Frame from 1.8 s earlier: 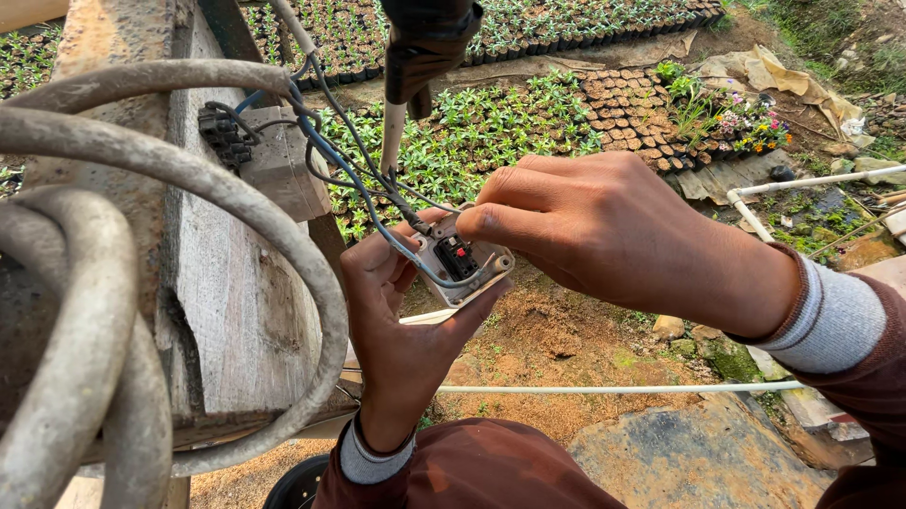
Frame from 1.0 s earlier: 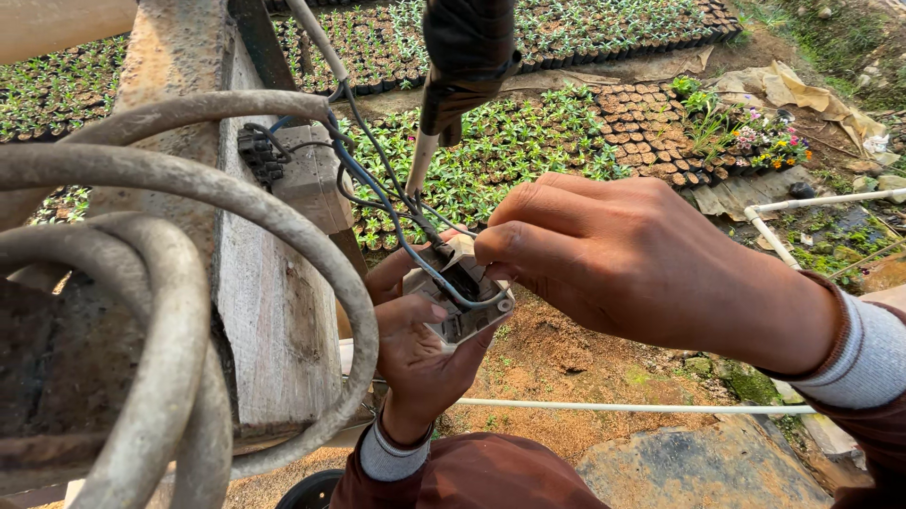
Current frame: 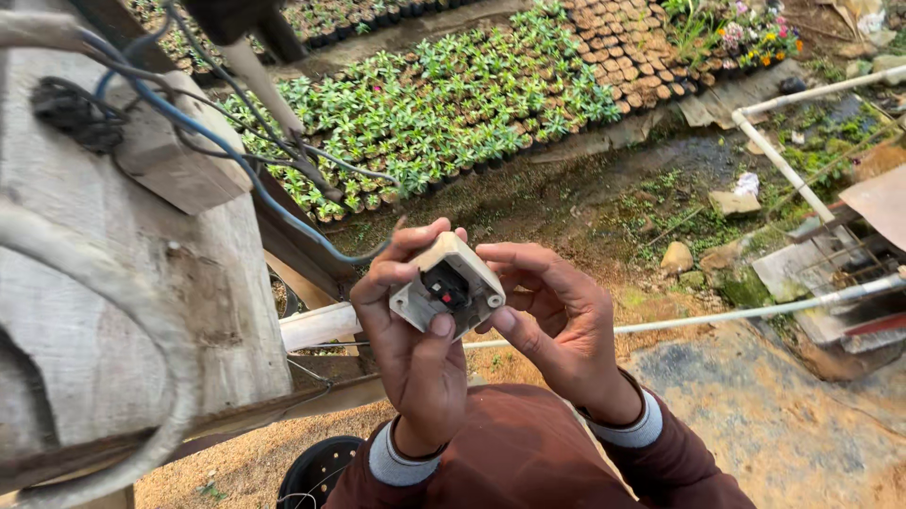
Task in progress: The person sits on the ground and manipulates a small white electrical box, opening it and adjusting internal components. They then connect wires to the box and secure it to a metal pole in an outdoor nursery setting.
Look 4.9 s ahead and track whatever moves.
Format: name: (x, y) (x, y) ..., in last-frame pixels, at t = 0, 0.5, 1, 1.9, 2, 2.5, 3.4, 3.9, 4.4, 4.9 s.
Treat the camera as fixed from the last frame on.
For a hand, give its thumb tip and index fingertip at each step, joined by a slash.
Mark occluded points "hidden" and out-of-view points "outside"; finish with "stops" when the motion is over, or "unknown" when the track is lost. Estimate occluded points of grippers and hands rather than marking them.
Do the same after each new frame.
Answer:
small white electrical switch box: (447, 287) (447, 345) (420, 366) (465, 316) (472, 311) (503, 304) (505, 290) (407, 286) (357, 273) (337, 260)
thin dark electrical wires: (311, 167) (311, 167) (311, 167) (311, 167) (311, 167) (311, 167) (311, 167) (311, 167) (329, 169) (346, 175)
left hand: (446, 313)/(412, 272) (451, 360)/(421, 309) (422, 381)/(392, 340) (462, 336)/(434, 279) (474, 322)/(437, 271) (495, 320)/(472, 267) (491, 301)/(476, 256) (384, 277)/(386, 248) (365, 292)/(324, 228) (349, 267)/(305, 213)
right hand: (502, 316)/(492, 257) (496, 364)/(482, 309) (464, 390)/(457, 335) (507, 321)/(494, 281) (495, 328)/(491, 278) (504, 313)/(512, 265) (511, 304)/(524, 257) (487, 226)/(472, 212) (378, 222)/(364, 203) (379, 226)/(362, 210)

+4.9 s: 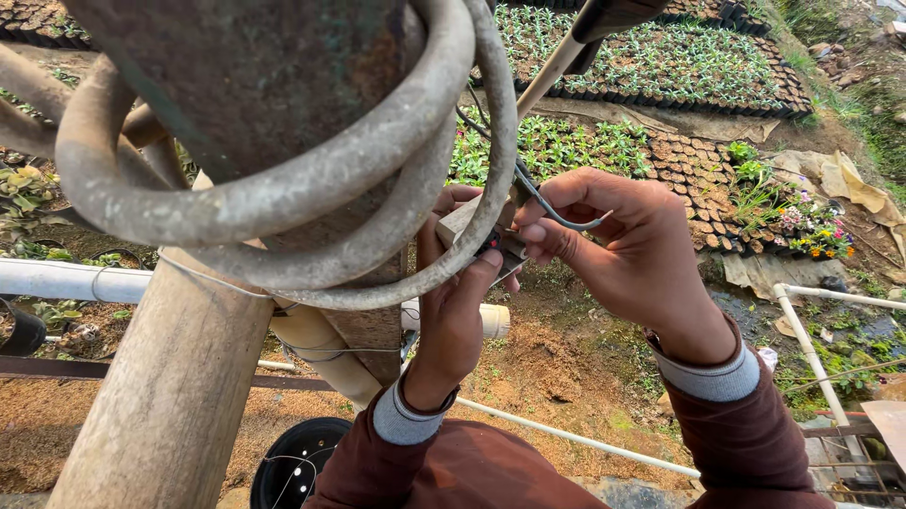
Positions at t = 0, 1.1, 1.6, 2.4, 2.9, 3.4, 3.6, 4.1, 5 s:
small white electrical switch box: (484, 243) (506, 241) (507, 238) (509, 230) (517, 231) (527, 233) (527, 237) (527, 238) (519, 238)
left hand: (493, 252)/(476, 196) (512, 250)/(495, 201) (512, 248)/(506, 206) (555, 226)/(508, 189) (566, 229)/(515, 176) (572, 250)/(536, 180) stops
right hand: (535, 229)/(529, 212) (551, 224)/(536, 208) (550, 231)/(532, 215) (550, 230)/(543, 203) (542, 225)/(544, 208) (553, 240)/(556, 206) (547, 232)/(552, 208) (542, 233)/(551, 208) (568, 226)/(559, 209)

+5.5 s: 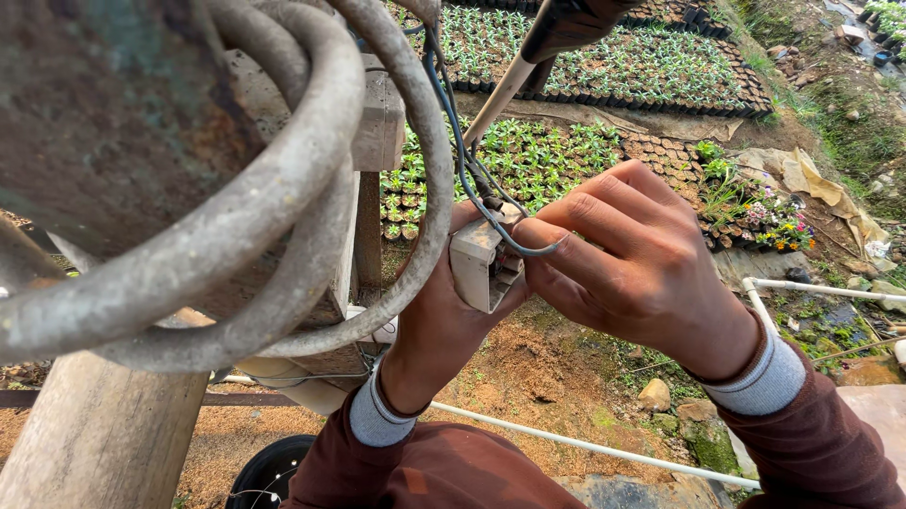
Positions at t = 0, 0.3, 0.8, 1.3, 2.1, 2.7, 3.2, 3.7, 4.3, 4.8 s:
small white electrical switch box: (484, 262) (484, 259) (485, 260) (480, 261) (504, 246) (474, 236) (465, 244) (458, 251) (454, 255) (450, 236)
left hand: (539, 279)/(495, 204) (540, 282)/(496, 209) (537, 284)/(489, 212) (534, 286)/(486, 214) (530, 270)/(516, 196) (495, 251)/(471, 197) (478, 259)/(459, 195) (447, 249)/(443, 203) (445, 248)/(445, 213) (435, 232)/(436, 198)
right hand: (530, 252)/(523, 235) (529, 251)/(525, 234) (532, 258)/(523, 235) (522, 266)/(520, 237) (554, 252)/(542, 224) (544, 255)/(534, 223) (536, 255)/(524, 227) (522, 268)/(522, 238) (518, 275)/(517, 244) (520, 270)/(524, 237)

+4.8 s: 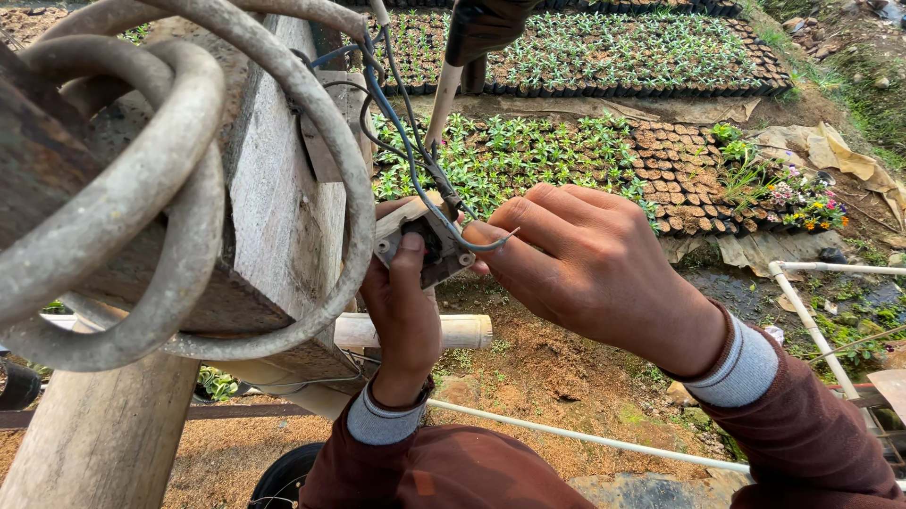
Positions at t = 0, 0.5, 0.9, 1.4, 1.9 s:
small white electrical switch box: (425, 239) (425, 251) (418, 250) (416, 265) (421, 262)
left hand: (410, 236)/(411, 204) (430, 275)/(410, 211) (414, 273)/(395, 206) (413, 271)/(410, 235) (418, 272)/(422, 231)
right hand: (483, 268)/(480, 236) (480, 270)/(475, 240) (474, 272)/(459, 251) (464, 276)/(449, 252) (471, 271)/(460, 249)

